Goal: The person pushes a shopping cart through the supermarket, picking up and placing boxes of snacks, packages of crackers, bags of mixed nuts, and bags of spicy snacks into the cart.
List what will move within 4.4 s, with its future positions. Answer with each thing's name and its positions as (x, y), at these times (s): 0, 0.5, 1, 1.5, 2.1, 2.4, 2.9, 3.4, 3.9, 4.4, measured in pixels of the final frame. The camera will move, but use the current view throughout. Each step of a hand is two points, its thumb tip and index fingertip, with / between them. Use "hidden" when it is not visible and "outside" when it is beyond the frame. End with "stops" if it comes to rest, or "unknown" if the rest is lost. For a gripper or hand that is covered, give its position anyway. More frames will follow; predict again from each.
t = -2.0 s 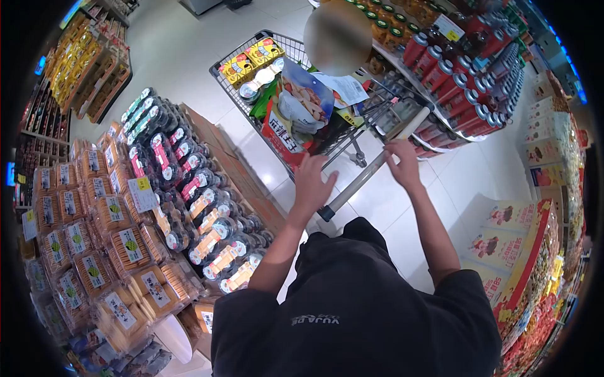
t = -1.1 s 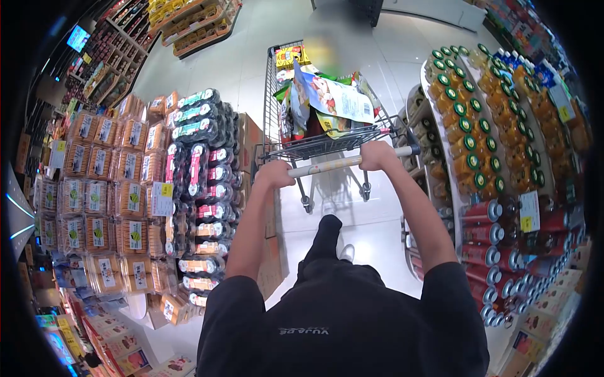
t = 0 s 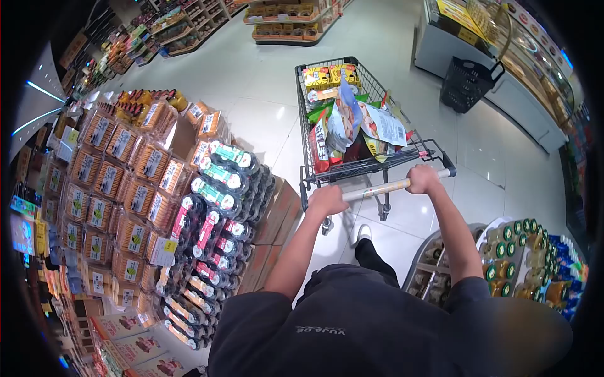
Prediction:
metal shopping cart: (351, 127) (341, 80) (304, 50) (274, 35) (247, 28) (234, 31) (219, 30) (205, 31) (192, 33) (181, 36)
left hand: (342, 206)/(335, 200) (338, 153)/(332, 150) (312, 103)/(308, 102) (281, 70)/(278, 72) (253, 55)/(250, 57) (242, 54)/(242, 58) (229, 46)/(226, 51) (214, 47)/(211, 51) (199, 46)/(198, 50) (188, 45)/(188, 49)
right hand: (411, 187)/(412, 185) (398, 124)/(398, 122) (364, 81)/(366, 80) (324, 50)/(326, 50) (283, 32)/(285, 32) (270, 34)/(272, 33) (251, 29)/(254, 28) (229, 26)/(231, 26) (215, 27)/(216, 27) (202, 30)/(204, 28)

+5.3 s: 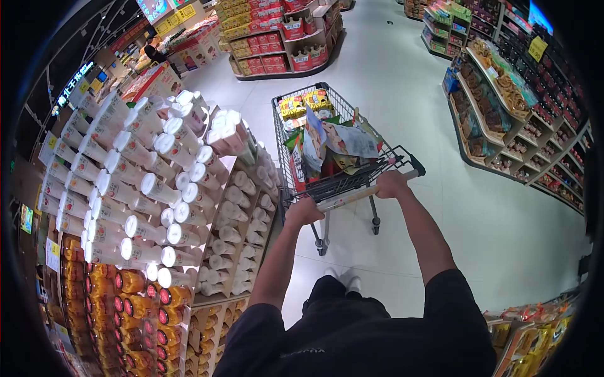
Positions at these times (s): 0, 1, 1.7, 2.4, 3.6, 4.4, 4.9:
metal shopping cart: (328, 146) (305, 84) (291, 65) (274, 53) (242, 50) (217, 60) (213, 70)
left hand: (319, 217)/(315, 206) (314, 114)/(309, 117) (302, 81)/(297, 85) (289, 59)/(284, 63) (235, 53)/(237, 60) (210, 70)/(199, 75) (200, 67)/(196, 68)
right hand: (382, 192)/(384, 187) (356, 99)/(360, 97) (330, 65)/(332, 65) (310, 48)/(311, 48) (260, 43)/(259, 44) (228, 51)/(226, 53) (228, 57)/(226, 58)

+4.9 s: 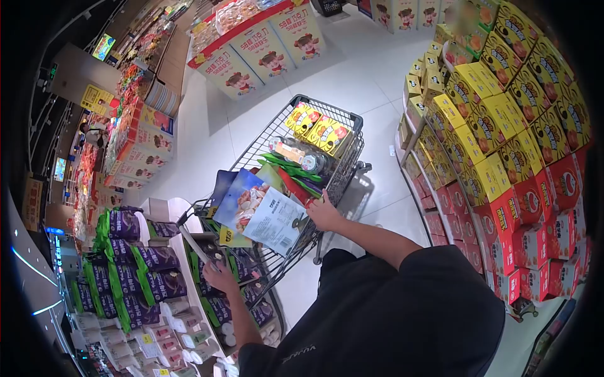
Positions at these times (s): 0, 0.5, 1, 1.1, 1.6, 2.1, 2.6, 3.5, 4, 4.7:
metal shopping cart: (283, 184) (295, 162) stops
yellow tofu snack box: (328, 136) (328, 136) (332, 144) (332, 144) (345, 125) (382, 136) (447, 167) (512, 164) stops
left hand: (217, 265)/(208, 261) (324, 164)/(312, 157) (339, 163)/(324, 134) (338, 162)/(323, 135) (342, 151)/(334, 107) (368, 136)/(361, 125) (440, 160)/(437, 150) (496, 183)/(497, 157) (499, 186)/(501, 159) (492, 193)/(503, 166)
right hand: (317, 222)/(312, 215) (340, 195)/(335, 192) (388, 192)/(384, 190) (383, 184)/(380, 183) (378, 127)/(372, 133) (406, 140)/(397, 128) (450, 184)/(468, 169) (503, 183)/(525, 185) (503, 181)/(523, 182) (497, 194)/(513, 188)

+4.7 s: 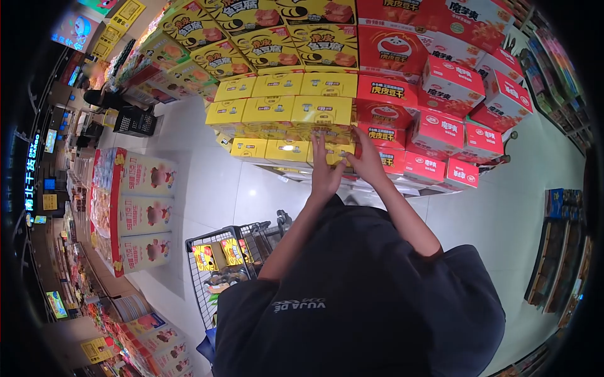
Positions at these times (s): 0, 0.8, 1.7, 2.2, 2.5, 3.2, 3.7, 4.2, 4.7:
yellow tofu snack box: (207, 256) (207, 256) (216, 252) (207, 254) (197, 252) (211, 76) (221, 72) (239, 117) (239, 117)
left hand: (342, 161)/(321, 133) (335, 163)/(311, 139) (212, 247)/(212, 269) (206, 246)/(197, 268) (199, 249)/(184, 263) (231, 89)/(173, 89) (244, 91)/(195, 84) (241, 163)/(233, 161) (259, 221)/(255, 220)
right hand: (348, 154)/(356, 127) (356, 153)/(355, 141) (323, 240)/(319, 242) (317, 254)/(316, 253) (309, 241)/(307, 240) (337, 201)/(336, 200) (348, 199)/(344, 199) (278, 218)/(274, 218) (205, 282)/(196, 285)

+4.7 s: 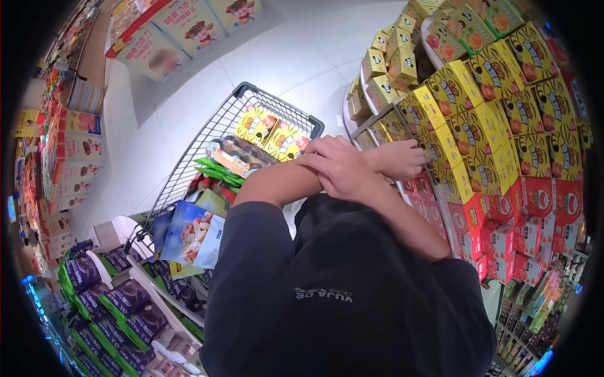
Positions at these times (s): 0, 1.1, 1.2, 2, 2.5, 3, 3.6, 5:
yellow tofu snack box: (288, 142) (288, 142) (288, 142) (290, 143) (289, 142) (290, 144) (280, 137) (515, 134)
left hand: (410, 172)/(409, 168) (389, 204)/(390, 195) (388, 206)/(389, 197) (295, 143)/(278, 124) (304, 158)/(284, 125) (301, 158)/(282, 127) (301, 153)/(272, 121) (386, 137)/(386, 123)
right hand: (319, 172)/(303, 164) (292, 196)/(282, 188) (299, 202)/(287, 193) (365, 183)/(366, 184) (368, 194)/(367, 193) (364, 190)/(364, 189) (370, 191)/(369, 190) (526, 160)/(540, 160)

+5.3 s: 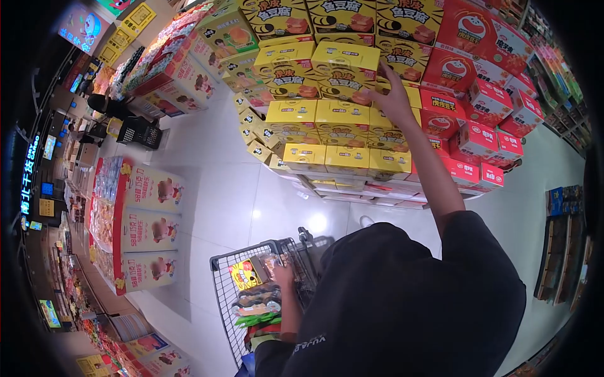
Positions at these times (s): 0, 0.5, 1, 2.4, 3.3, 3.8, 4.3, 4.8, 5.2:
metal shopping cart: (260, 297) (260, 297) (260, 297) (260, 297) (260, 297) (288, 323) (299, 335) (336, 349) (377, 345)
yellow tofu snack box: (345, 72) (355, 62) (335, 70) (335, 70) (335, 70) hidden hidden hidden hidden
yellow tofu snack box: (248, 273) (248, 273) (262, 270) (398, 155) (419, 98) hidden hidden hidden hidden
left hand: (283, 260)/(273, 261) (299, 259)/(295, 266) (277, 270)/(254, 272) (389, 172)/(373, 144) (300, 321)/(281, 323) outside outside (413, 371)/outside (482, 357)/(479, 354)
right hand: (364, 91)/(380, 62) (377, 85)/(390, 63) (352, 236)/(348, 241) (420, 184)/(445, 140) (474, 131)/(472, 123) (390, 289)/(389, 290) (408, 358)/(403, 357) (451, 356)/(446, 356) (459, 353)/(455, 348)

